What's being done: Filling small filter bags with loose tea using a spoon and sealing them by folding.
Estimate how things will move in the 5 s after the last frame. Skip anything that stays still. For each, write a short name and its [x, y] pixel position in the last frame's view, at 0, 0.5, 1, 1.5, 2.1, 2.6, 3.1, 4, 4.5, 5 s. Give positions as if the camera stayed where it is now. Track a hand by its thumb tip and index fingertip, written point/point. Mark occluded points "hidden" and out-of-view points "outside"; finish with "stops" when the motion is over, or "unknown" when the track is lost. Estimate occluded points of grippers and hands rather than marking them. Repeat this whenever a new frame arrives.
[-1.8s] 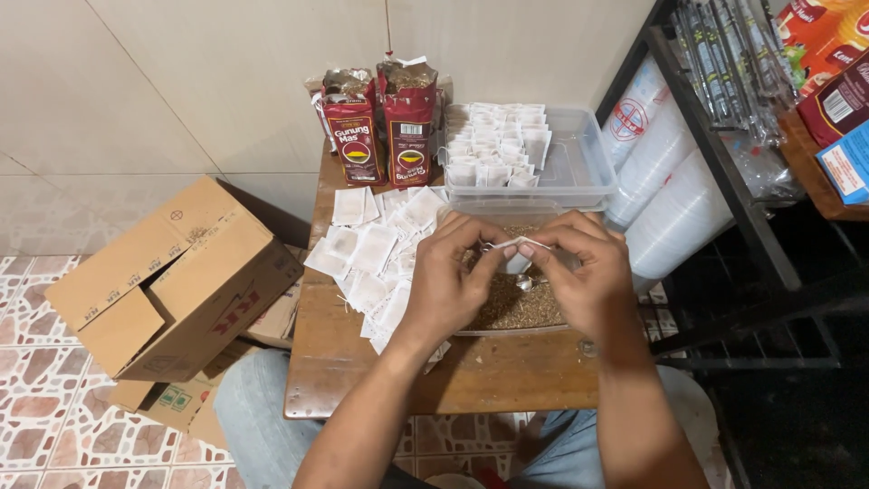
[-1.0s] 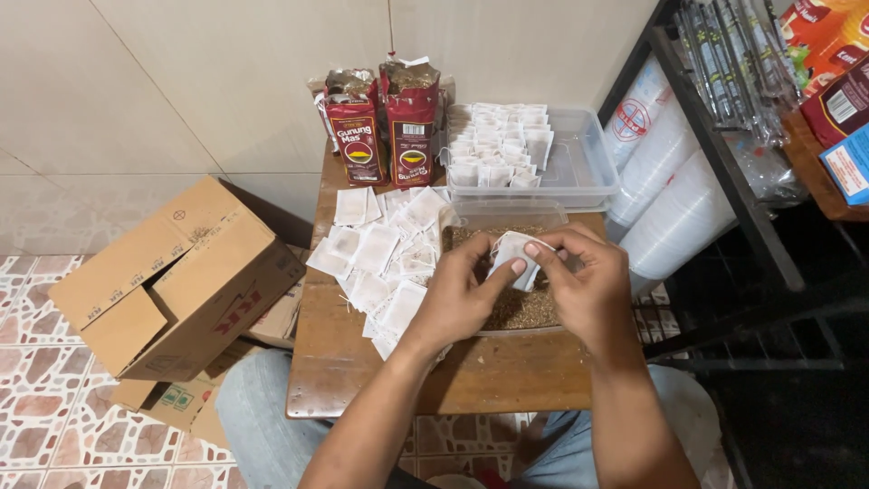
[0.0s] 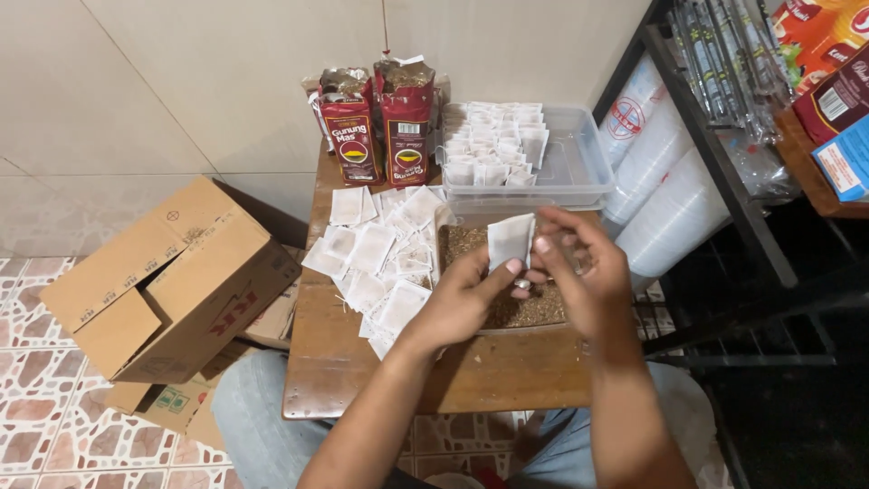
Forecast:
white filled tea bag: [511, 240] [515, 246] [524, 244] [510, 239] [529, 257] [579, 140] [540, 149] hidden hidden hidden
red Gunung Mas tea packet: [406, 125] [406, 125] [406, 125] [406, 125] [406, 125] [406, 125] [406, 125] [391, 124] [391, 112] [386, 150]
left hand: [525, 257]/[542, 256] [515, 253]/[513, 243] [500, 245]/[476, 219] [514, 263]/[509, 238] [533, 274]/[527, 257] [504, 283]/[494, 250] [471, 296]/[486, 266] [460, 286]/[476, 267] [467, 279]/[473, 278] [443, 251]/[338, 194]
right hand: [544, 240]/[546, 219] [515, 246]/[521, 248] [523, 247]/[528, 248] [521, 252]/[513, 252] [530, 252]/[537, 252] [587, 146]/[590, 131] [548, 149]/[542, 141] [393, 105]/[402, 73] [412, 78]/[407, 73] [425, 112]/[425, 116]

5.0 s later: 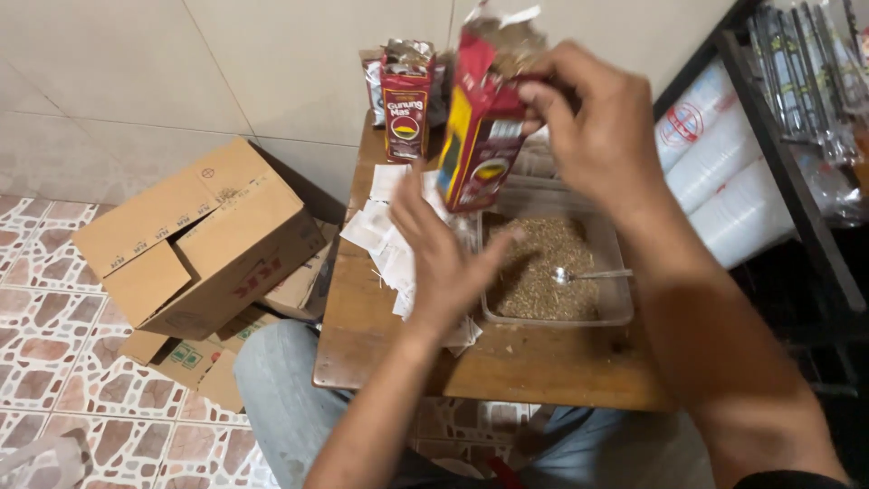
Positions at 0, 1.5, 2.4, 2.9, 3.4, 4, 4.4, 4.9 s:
red Gunung Mas tea packet: [486, 120] [484, 224] [499, 227] [503, 229] stops
metal spoon: [593, 274] [617, 274] [592, 260] [594, 255] [594, 250] [595, 249] [586, 247] [570, 246]
left hand: [523, 230]/[418, 161] [451, 256]/[471, 194] [461, 259]/[489, 198] [461, 261]/[492, 198] stops
right hand: [528, 85]/[528, 89] [665, 272]/[648, 277] [647, 260]/[623, 252] [657, 258]/[628, 246] [653, 247]/[627, 240] [655, 245]/[630, 236] [648, 242]/[621, 235] [627, 239]/[606, 237]

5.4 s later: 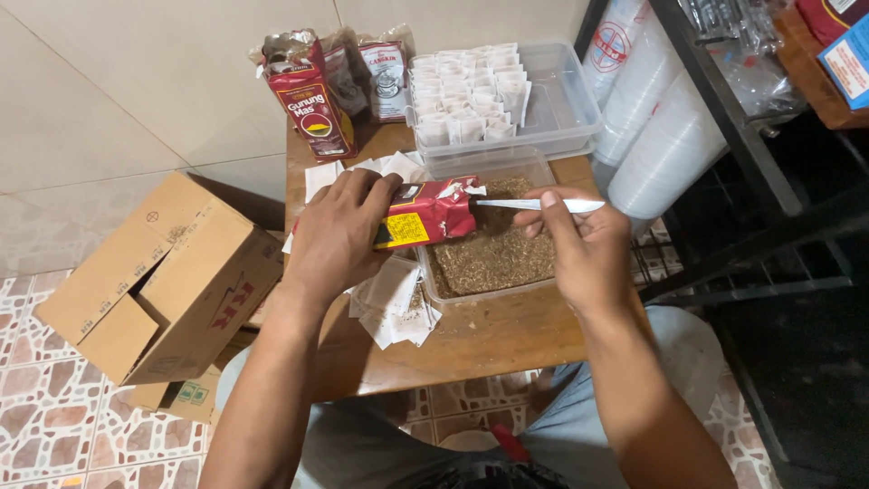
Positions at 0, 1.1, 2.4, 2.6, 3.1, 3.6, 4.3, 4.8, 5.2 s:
metal spoon: [523, 204] [501, 210] [526, 204] [526, 203] [527, 204] [530, 210] [501, 207] [509, 211] [521, 213]
right hand: [551, 195]/[529, 193] [523, 204]/[506, 201] [549, 195]/[531, 192] [548, 197]/[530, 194] [551, 197]/[533, 195] [556, 204]/[537, 200] [520, 205]/[500, 202] [525, 200]/[509, 198] [539, 205]/[522, 203]

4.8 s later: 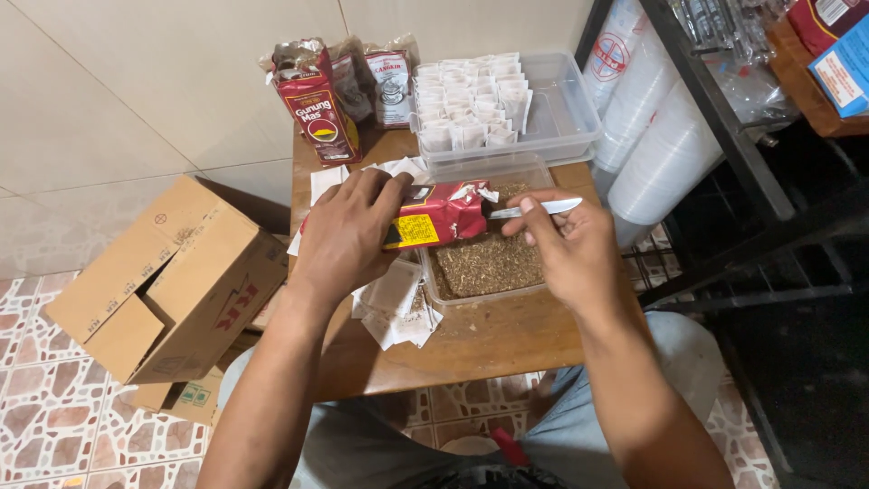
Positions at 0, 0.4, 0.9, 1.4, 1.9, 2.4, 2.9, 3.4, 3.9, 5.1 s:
red Gunung Mas tea packet: [429, 215] [429, 214] [429, 214] [427, 214] [428, 213] [412, 212] [379, 199] [395, 208] [421, 237] [358, 93]
metal spoon: [509, 212] [520, 214] [534, 212] [544, 214] [542, 216] [580, 211] [543, 234] [541, 242] stops
left hand: [390, 252]/[402, 190] [390, 250]/[404, 191] [389, 250]/[403, 193] [387, 249]/[400, 189] [390, 249]/[402, 193] [386, 252]/[386, 181] [405, 245]/[372, 175] [414, 252]/[402, 193] [438, 277]/[427, 188] [365, 161]/[344, 117]
right hand: [525, 202]/[510, 201] [539, 207]/[523, 205] [564, 207]/[546, 205] [570, 209]/[552, 209] [567, 212]/[547, 212] [603, 203]/[586, 205] [549, 228]/[549, 224] [532, 213]/[556, 177] [424, 200]/[423, 188] [358, 68]/[364, 57]

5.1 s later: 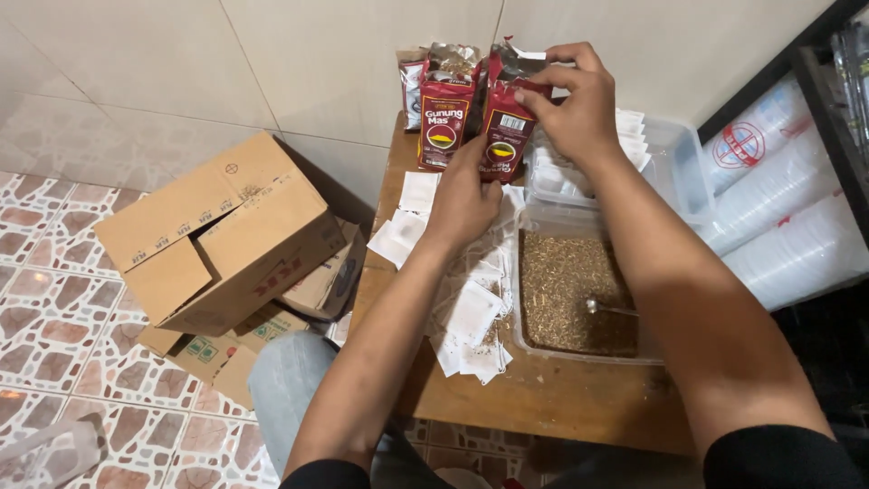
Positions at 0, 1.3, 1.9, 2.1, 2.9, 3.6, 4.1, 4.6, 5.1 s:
metal spoon: [619, 310] [635, 315] [661, 262] [609, 260] [643, 289] [679, 333] [637, 358] [649, 365] [653, 330]
left hand: [494, 185]/[485, 135] [532, 290]/[526, 258] [532, 291]/[528, 257] [530, 291]/[526, 258] [528, 288]/[525, 249] [530, 285]/[527, 248] [534, 283]/[532, 255] [530, 283]/[526, 251] [529, 286]/[525, 246]
right hand: [518, 92]/[529, 84] [664, 330]/[662, 323] [695, 261]/[684, 269] [628, 256]/[619, 258] [695, 296]/[666, 305] [720, 344]/[716, 345] [681, 379]/[673, 378] [701, 378]/[675, 387] [699, 343]/[685, 347]

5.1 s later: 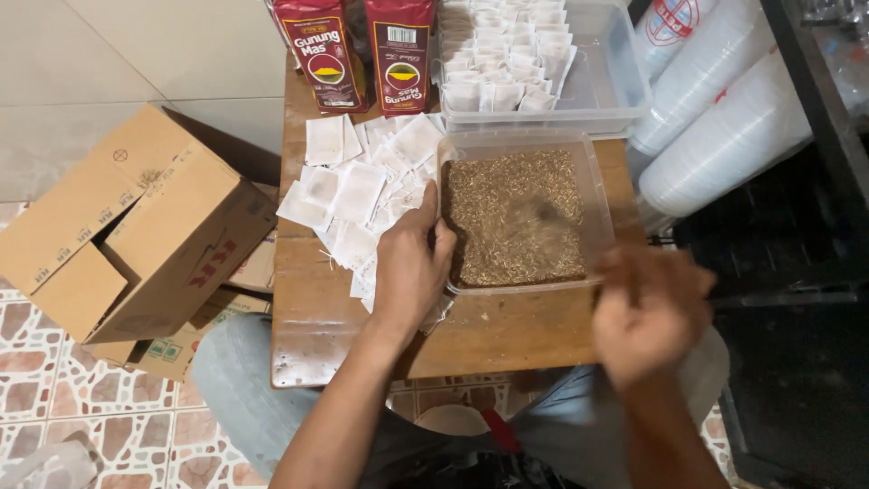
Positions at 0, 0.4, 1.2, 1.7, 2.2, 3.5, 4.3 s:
metal spoon: [591, 246] [556, 186] [571, 198] [544, 183] [529, 235] [526, 264] [567, 244]
right hand: [623, 255]/[609, 261] [578, 178]/[560, 192] [595, 193]/[577, 208] [568, 190]/[553, 190] [562, 241]/[551, 236] [537, 269]/[534, 265] [595, 247]/[584, 255]

